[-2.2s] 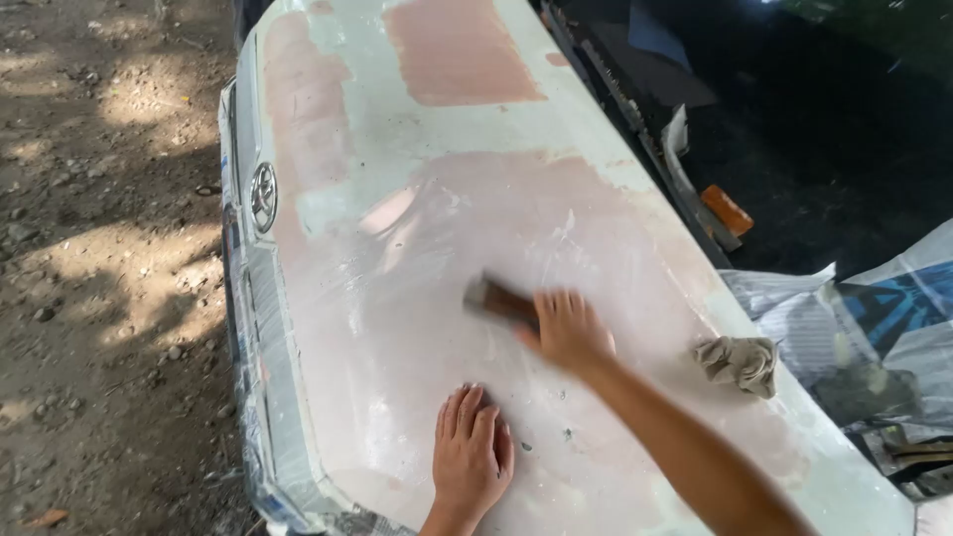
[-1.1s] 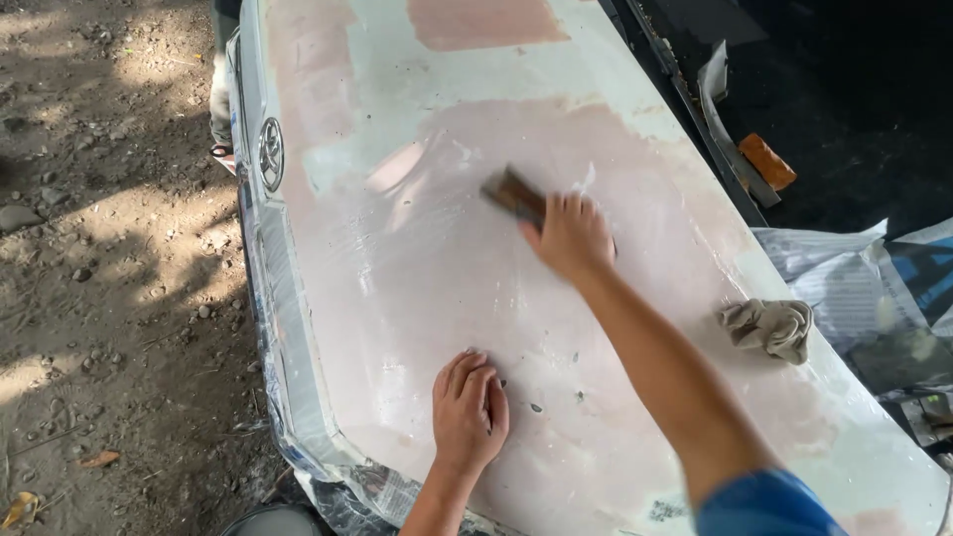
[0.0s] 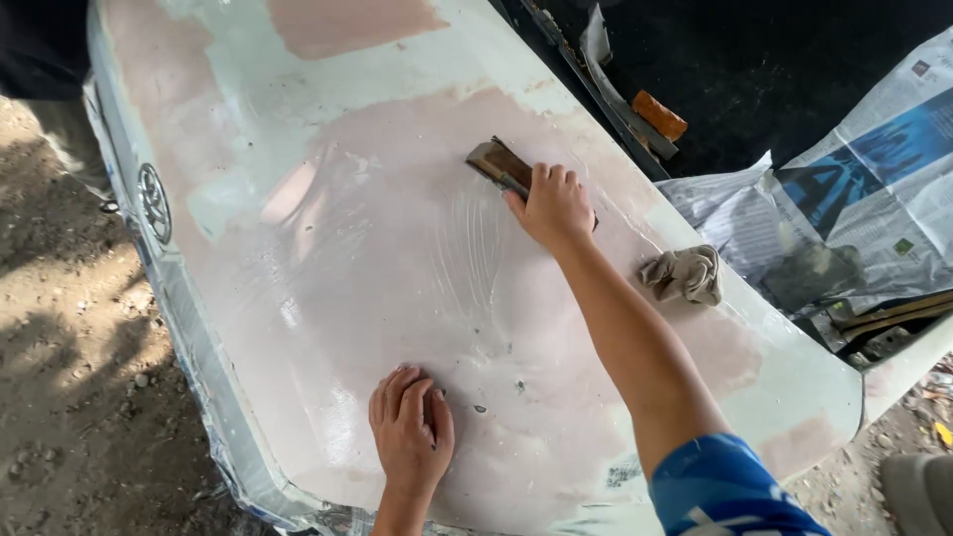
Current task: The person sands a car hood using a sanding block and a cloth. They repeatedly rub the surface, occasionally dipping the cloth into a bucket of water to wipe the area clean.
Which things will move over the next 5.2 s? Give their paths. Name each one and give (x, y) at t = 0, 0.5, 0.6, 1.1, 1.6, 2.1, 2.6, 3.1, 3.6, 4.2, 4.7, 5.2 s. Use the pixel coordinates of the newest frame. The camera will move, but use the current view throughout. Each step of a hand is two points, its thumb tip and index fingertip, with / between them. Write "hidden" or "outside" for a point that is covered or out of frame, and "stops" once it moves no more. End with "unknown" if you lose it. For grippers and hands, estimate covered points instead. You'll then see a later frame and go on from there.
dark sanding block: (529, 183) (559, 182) (551, 215) (566, 221) (573, 203) (567, 189) (562, 190) (555, 202) (567, 190) (575, 229) (565, 199) (530, 187)
left hand: (434, 393)/(428, 382) (479, 386)/(444, 339) (479, 349)/(442, 301) (446, 292)/(427, 256) (441, 289)/(423, 252) (439, 287)/(425, 250) (440, 291)/(428, 254) (440, 291)/(427, 251) (441, 293)/(423, 254) (438, 294)/(416, 254) (445, 290)/(421, 250) (434, 285)/(410, 248)
right hand: (505, 204)/(539, 182) (533, 190)/(571, 178) (532, 226)/(566, 202) (542, 230)/(575, 210) (551, 210)/(587, 195) (546, 203)/(580, 188) (541, 197)/(576, 184) (535, 217)/(569, 197) (545, 206)/(576, 189) (555, 239)/(589, 223) (539, 212)/(574, 192) (511, 204)/(543, 183)

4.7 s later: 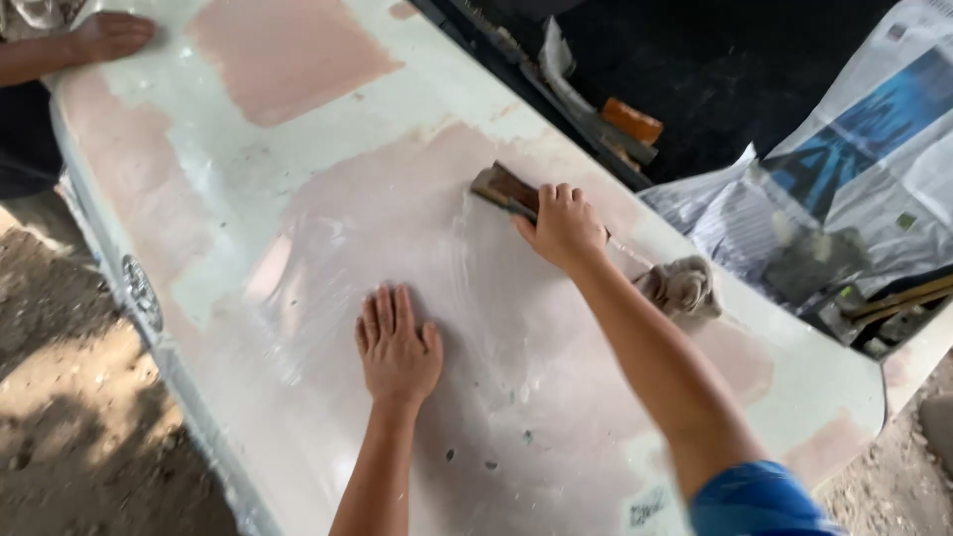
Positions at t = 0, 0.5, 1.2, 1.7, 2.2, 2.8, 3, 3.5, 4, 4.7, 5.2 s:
dark sanding block: (536, 208) (499, 202) (504, 283) (491, 241) (496, 211) (495, 313) (494, 286) (513, 315) (518, 347) (491, 184) (515, 210)
left hand: (427, 324)/(396, 287) (414, 323)/(384, 287) (391, 323)/(364, 287) (390, 321)/(357, 286) (390, 325)/(355, 289) (385, 323)/(351, 288) (387, 321)/(351, 286) (383, 324)/(344, 289) (380, 326)/(343, 290) (382, 332)/(347, 295) (384, 334)/(349, 296)
right hand: (511, 226)/(545, 198) (482, 222)/(512, 195) (497, 308)/(515, 265) (482, 259)/(502, 222) (487, 229)/(509, 196) (488, 335)/(497, 288) (489, 307)/(498, 264) (506, 336)/(517, 290) (506, 374)/(515, 326) (473, 197)/(503, 176) (504, 226)/(524, 195)

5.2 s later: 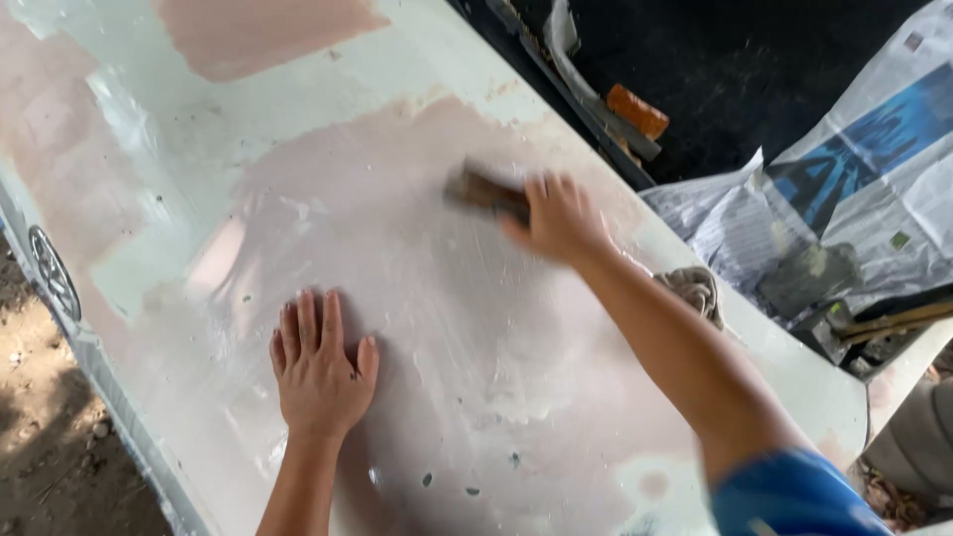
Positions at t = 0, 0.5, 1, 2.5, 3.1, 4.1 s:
dark sanding block: (520, 205) (537, 238) (527, 294) (794, 471) (780, 454) (589, 460)
left hand: (366, 340)/(328, 294) (369, 335)/(332, 290) (367, 331)/(326, 287) (525, 436)/(462, 386) (655, 506)/(615, 434) (630, 473)/(589, 415)
right hand: (506, 222)/(530, 189) (526, 256)/(550, 216) (515, 317)/(534, 269) (815, 463)/(777, 454) (800, 448)/(772, 433) (641, 310)/(688, 266)

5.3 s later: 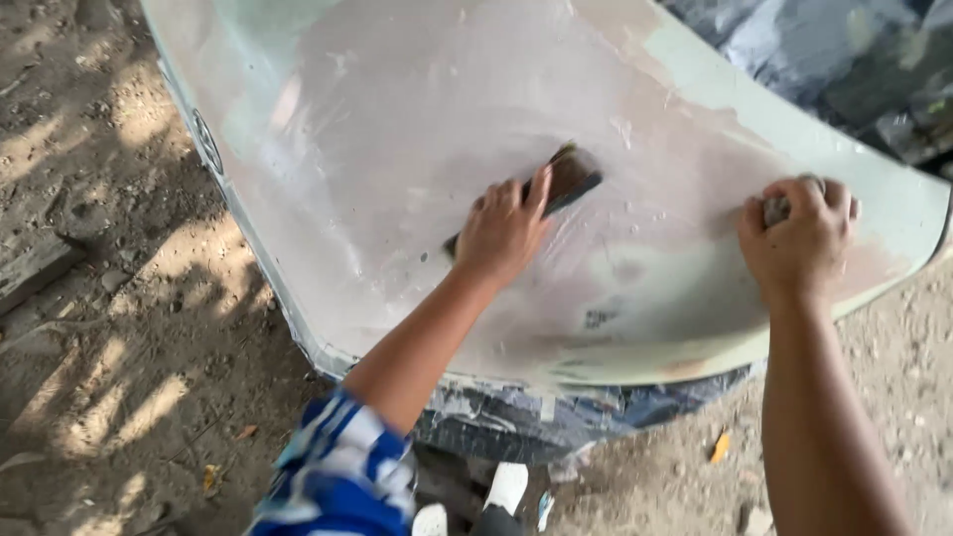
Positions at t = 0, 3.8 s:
dark sanding block: (524, 204) (422, 270)
left hand: (544, 228)/(535, 172) (429, 264)/(402, 238)

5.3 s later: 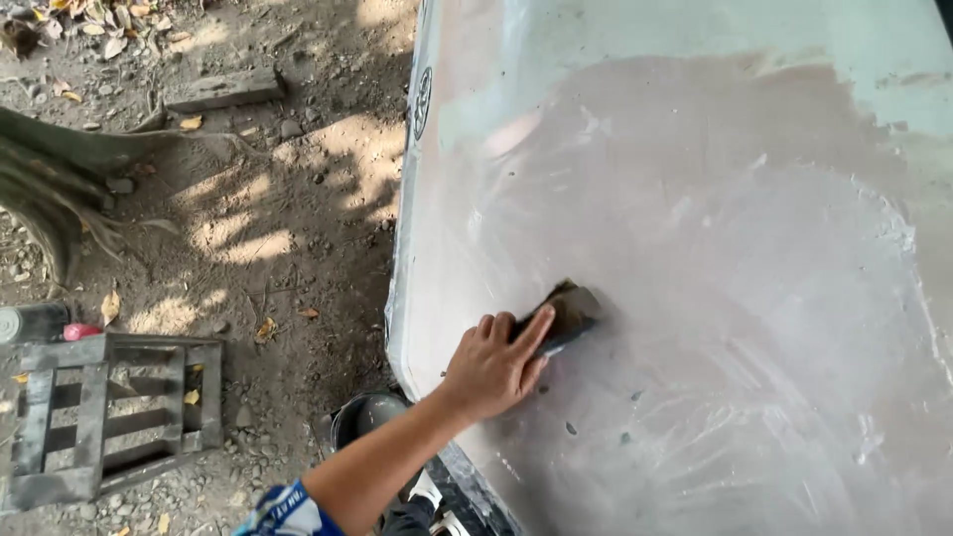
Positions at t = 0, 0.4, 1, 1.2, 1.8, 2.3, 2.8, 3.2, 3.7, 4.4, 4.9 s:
dark sanding block: (526, 335) (512, 273) (514, 295) (482, 178) (469, 206) (473, 208) (516, 234) (493, 175) (494, 172) (548, 258) (528, 248)
crumpled grey cloth: hidden hidden hidden (739, 375) (635, 247) (637, 241) (640, 253) (641, 241) (642, 233) (649, 244) (650, 253)
left hand: (537, 328)/(529, 279) (520, 272)/(504, 226) (532, 298)/(527, 248) (498, 173)/(476, 130) (479, 208)/(457, 168) (481, 206)/(459, 163) (523, 230)/(505, 174) (510, 185)/(488, 136) (506, 178)/(481, 134) (551, 271)/(552, 216) (536, 253)/(527, 201)

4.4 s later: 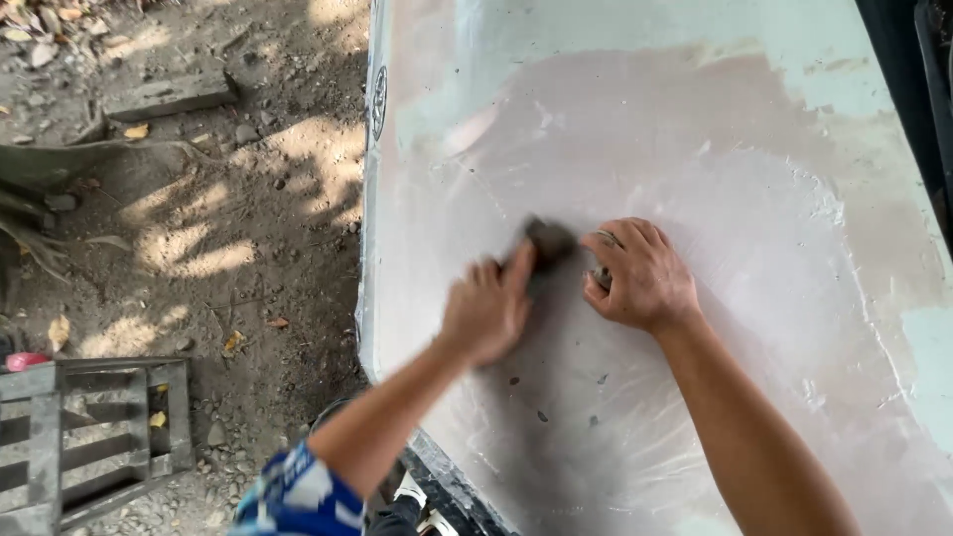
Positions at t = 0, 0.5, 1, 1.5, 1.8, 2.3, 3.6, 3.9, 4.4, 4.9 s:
dark sanding block: (515, 277) (495, 268) (457, 286) (440, 290) (449, 305) (462, 322) (392, 244) (432, 301) (435, 314) (398, 285)
left hand: (518, 290)/(517, 237) (503, 272)/(493, 222) (466, 293)/(454, 247) (454, 289)/(439, 249) (453, 298)/(433, 253) (463, 312)/(450, 268) (412, 247)/(387, 213) (445, 308)/(423, 269) (444, 312)/(427, 274) (412, 276)/(394, 243)
right hand: (593, 277)/(587, 245) (596, 275)/(590, 221) (595, 273)/(588, 231) (601, 273)/(592, 239) (601, 264)/(593, 234) stops

